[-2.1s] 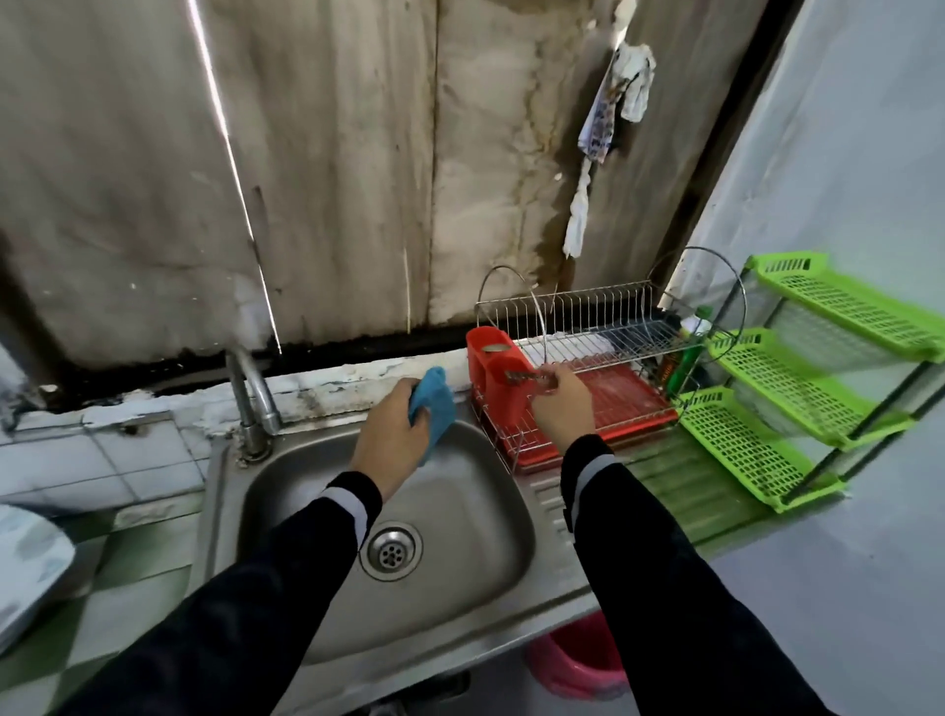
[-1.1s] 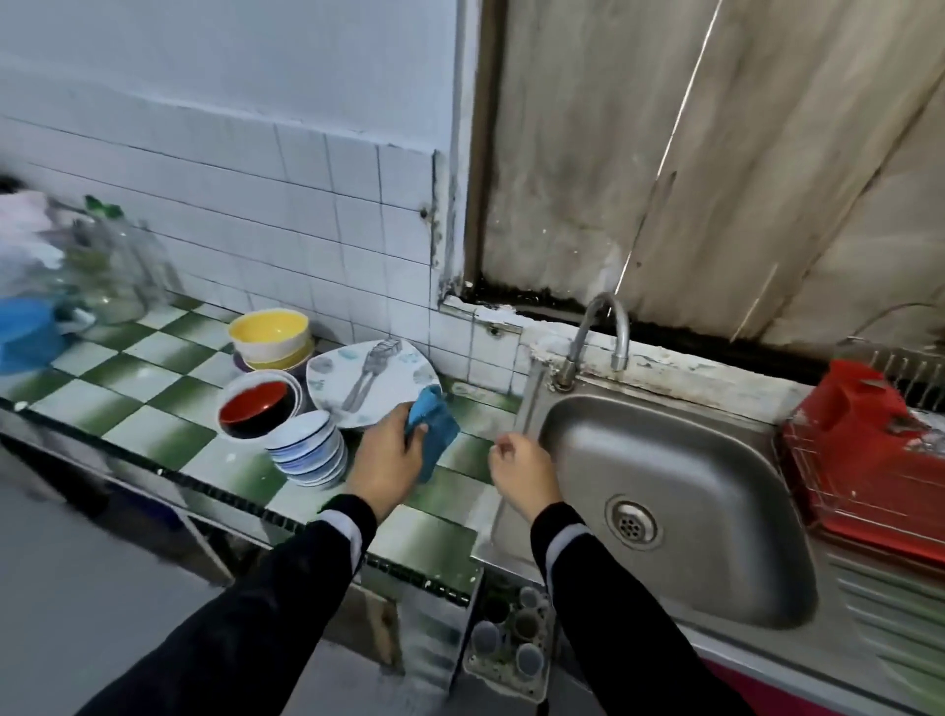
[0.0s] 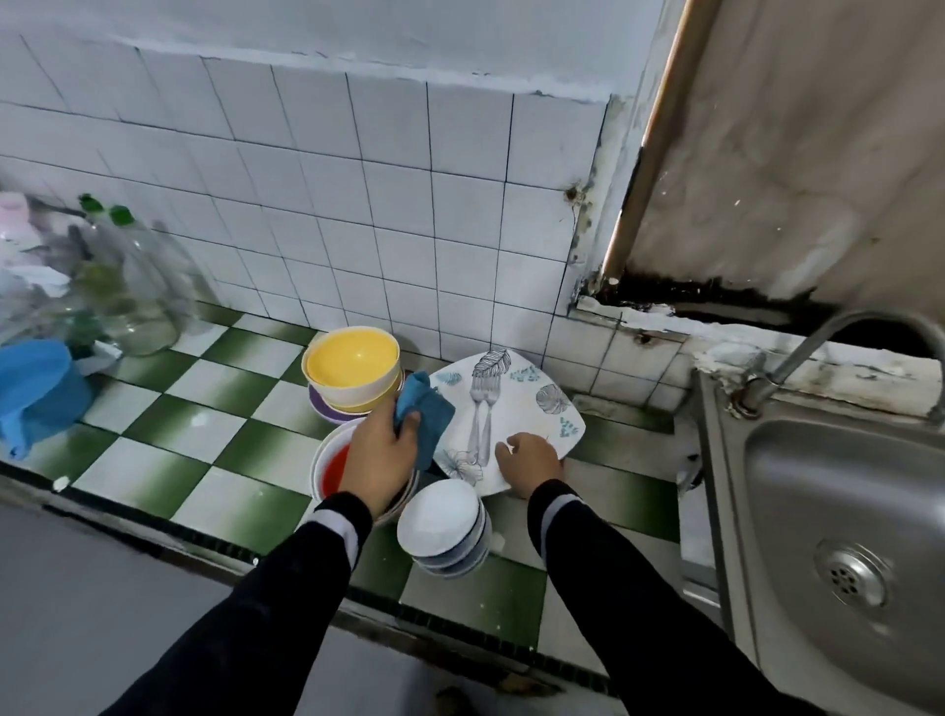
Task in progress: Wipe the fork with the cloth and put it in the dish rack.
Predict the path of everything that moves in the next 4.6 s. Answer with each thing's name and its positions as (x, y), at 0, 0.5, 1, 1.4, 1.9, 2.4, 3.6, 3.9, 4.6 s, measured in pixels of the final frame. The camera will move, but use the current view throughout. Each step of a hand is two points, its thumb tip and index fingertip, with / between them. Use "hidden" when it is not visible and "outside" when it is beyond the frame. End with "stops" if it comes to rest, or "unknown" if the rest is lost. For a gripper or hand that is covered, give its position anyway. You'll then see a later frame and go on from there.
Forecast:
blue cloth: (424, 413) (411, 381) (406, 380) (396, 385) (473, 364) (440, 347) (417, 357) (425, 370) (412, 364)
metal fork: (489, 415) (494, 394) (497, 402) (496, 405) (501, 393) (494, 402) (467, 403) (464, 385) (458, 384)
left hand: (414, 409)/(415, 399) (402, 377)/(405, 372) (399, 372)/(400, 371) (385, 367)/(391, 368) (441, 376)/(476, 360) (426, 361)/(437, 352) (413, 366)/(425, 345) (413, 367)/(430, 350) (400, 359)/(417, 345)
right hand: (501, 442)/(510, 440) (501, 413)/(507, 415) (499, 425)/(511, 412) (497, 421)/(485, 408) (493, 403)/(485, 387) (503, 417)/(482, 405) (476, 415)/(478, 416) (470, 401)/(465, 397) (468, 405)/(460, 390)

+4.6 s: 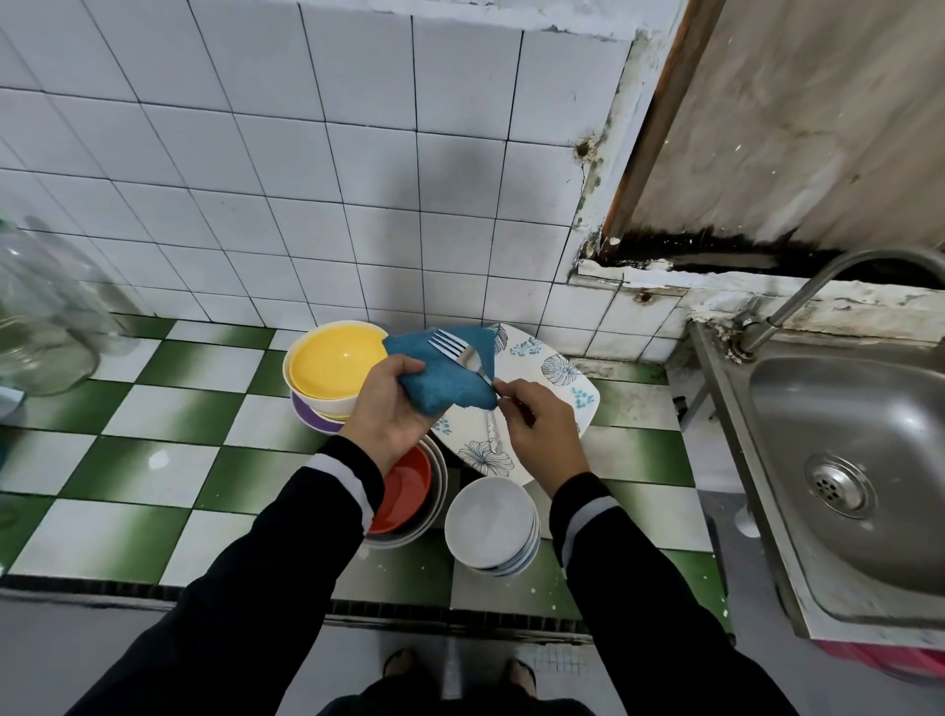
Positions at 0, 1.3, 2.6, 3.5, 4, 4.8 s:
blue cloth: (443, 371) (439, 413) (475, 390) (407, 394) (471, 378) (494, 389)
metal fork: (489, 381) (502, 386) (518, 379) (520, 380) (510, 389) (517, 380)
left hand: (428, 368)/(444, 348) (427, 411)/(437, 386) (476, 415)/(485, 363) (393, 395)/(409, 377) (456, 404)/(466, 363) (474, 409)/(485, 368)
right hand: (506, 404)/(495, 388) (495, 409)/(491, 387) (514, 365)/(497, 373) (541, 345)/(531, 365) (538, 378)/(518, 369) (506, 367)/(490, 377)

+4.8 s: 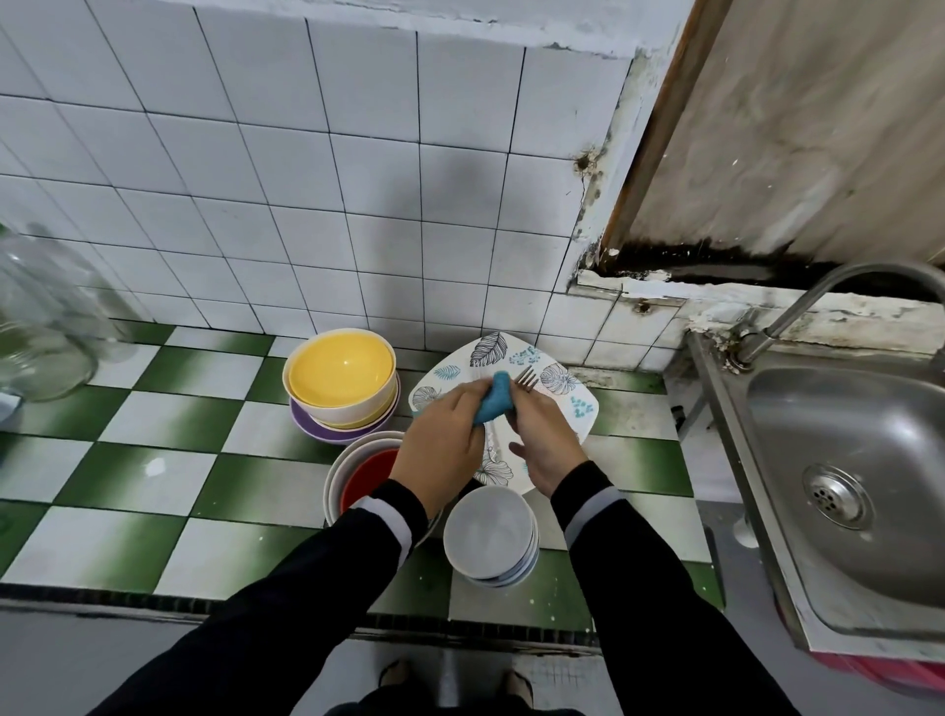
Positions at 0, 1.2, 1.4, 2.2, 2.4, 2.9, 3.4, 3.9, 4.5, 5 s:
blue cloth: (495, 399) (452, 405) (466, 408) (452, 393) (459, 393) (448, 395) (440, 391) (423, 391) (558, 404) outside
metal fork: (517, 390) (524, 428) (518, 435) (524, 406) (503, 384) (504, 409) (505, 412) (524, 408) (628, 449) outside
left hand: (474, 418)/(486, 377) (435, 393)/(444, 372) (450, 395)/(462, 382) (435, 380)/(446, 357) (438, 379)/(451, 362) (430, 383)/(447, 370) (418, 383)/(436, 362) (430, 393)/(420, 371) (557, 414)/(554, 403) outside
right hand: (506, 377)/(490, 387) (526, 377)/(526, 378) (503, 397)/(498, 387) (520, 408)/(508, 395) (521, 398)/(499, 367) (507, 407)/(508, 384) (508, 412)/(524, 405) (519, 394)/(516, 401) (650, 433)/(649, 439) outside

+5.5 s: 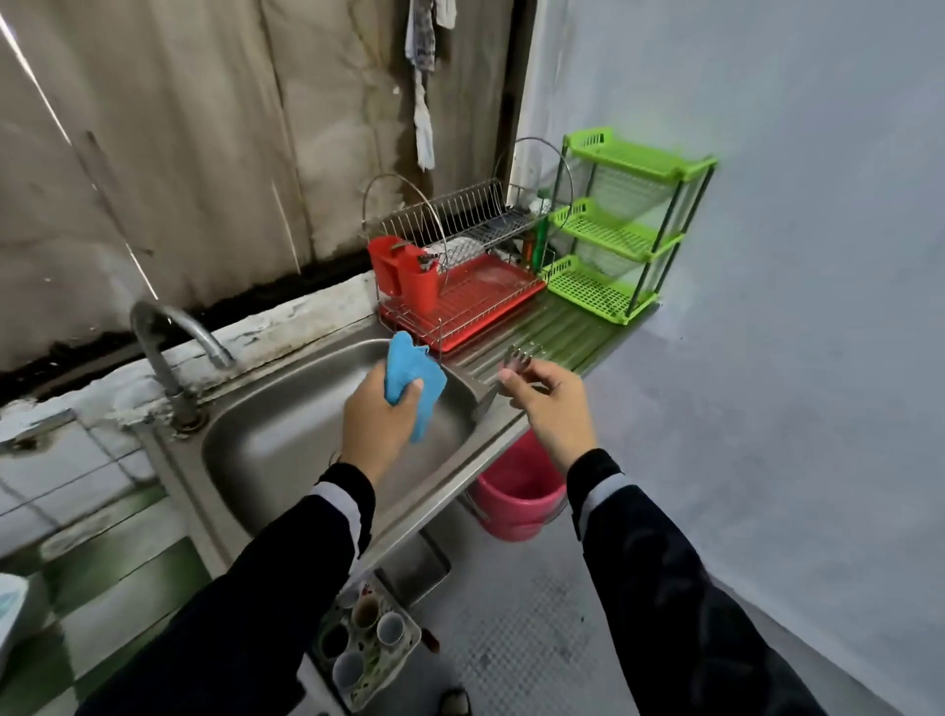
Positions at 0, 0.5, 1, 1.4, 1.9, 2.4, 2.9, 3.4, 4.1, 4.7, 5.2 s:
blue cloth: (413, 376) (378, 263) (369, 287) (367, 327) (263, 486) outside outside outside outside outside outside
metal fork: (499, 384) (465, 218) (441, 257) (428, 259) (428, 259) hidden hidden hidden hidden hidden hidden
left hand: (416, 379)/(409, 376) (382, 263)/(375, 248) (372, 288)/(368, 275) (370, 337)/(369, 324) (269, 490)/(245, 485) outside outside outside outside outside outside
right hand: (501, 372)/(502, 383) (475, 200)/(473, 200) (464, 258)/(443, 248) (448, 311)/(446, 305) (357, 449)/(349, 439) (73, 692)/(77, 666) outside outside outside outside outside

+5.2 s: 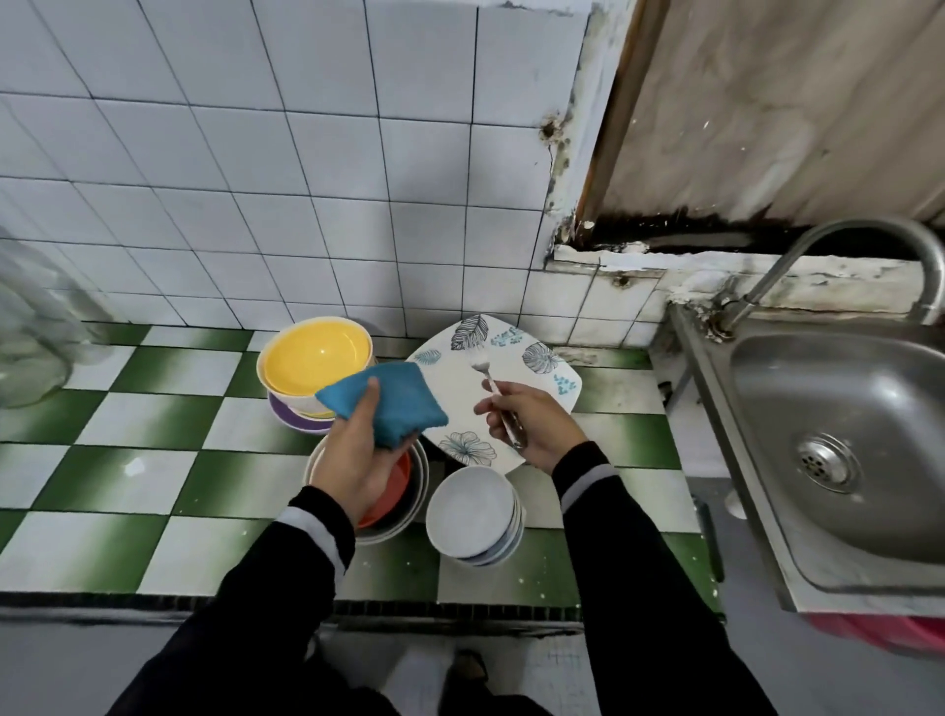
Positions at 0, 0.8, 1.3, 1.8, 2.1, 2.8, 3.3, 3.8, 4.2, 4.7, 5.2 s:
blue cloth: (387, 402) (465, 394) (445, 404) (434, 392) (417, 372) (447, 400) (471, 418) (483, 409) (488, 434) (430, 435) (489, 414)
metal fork: (499, 402) (506, 443) (482, 427) (488, 423) (507, 422) (496, 397) (501, 381) (502, 353) (531, 380) (519, 398) (530, 398)
left hand: (379, 383)/(384, 378) (447, 423)/(468, 380) (430, 398)/(448, 383) (425, 397)/(441, 371) (408, 380)/(415, 351) (436, 396)/(450, 373) (470, 415)/(483, 396) (481, 445)/(489, 431) (476, 472)/(497, 421) (422, 448)/(435, 442) (486, 455)/(498, 398)
right hand: (491, 404)/(480, 390) (490, 439)/(474, 431) (486, 441)/(474, 451) (499, 442)/(486, 454) (520, 439)/(505, 450) (517, 426)/(504, 391) (516, 413)/(513, 399) (511, 404)/(489, 389) (520, 367)/(508, 396) (563, 359)/(527, 389) (528, 373)/(497, 368)

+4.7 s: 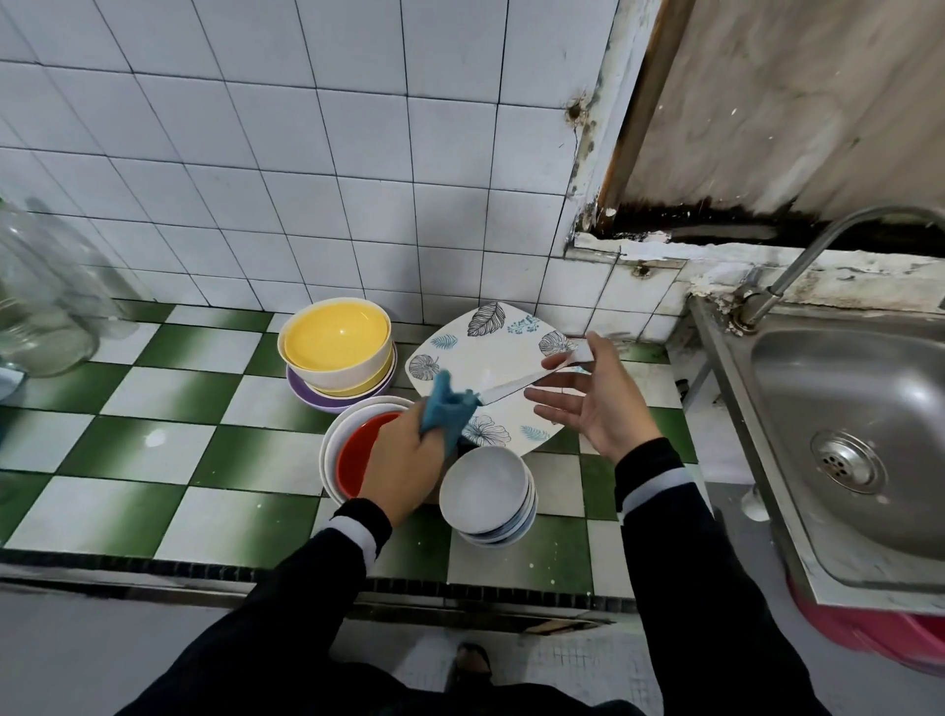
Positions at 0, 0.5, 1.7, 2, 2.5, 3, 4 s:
blue cloth: (447, 409) (508, 388) (448, 389) (446, 375) (496, 405) (500, 428) (500, 436)
metal fork: (537, 375) (548, 375) (541, 390) (521, 428) (532, 404) (539, 399) (508, 423)
left hand: (439, 422)/(452, 416) (503, 429)/(517, 373) (440, 389)/(444, 367) (453, 398)/(462, 376) (491, 444)/(506, 398) (497, 452)/(507, 404) (478, 426)/(495, 415)
right hand: (583, 337)/(546, 365) (547, 349)/(516, 344) (546, 345)/(549, 370) (543, 386)/(526, 393) (520, 410)/(513, 401) (523, 392)/(528, 404) (530, 373)/(526, 372)

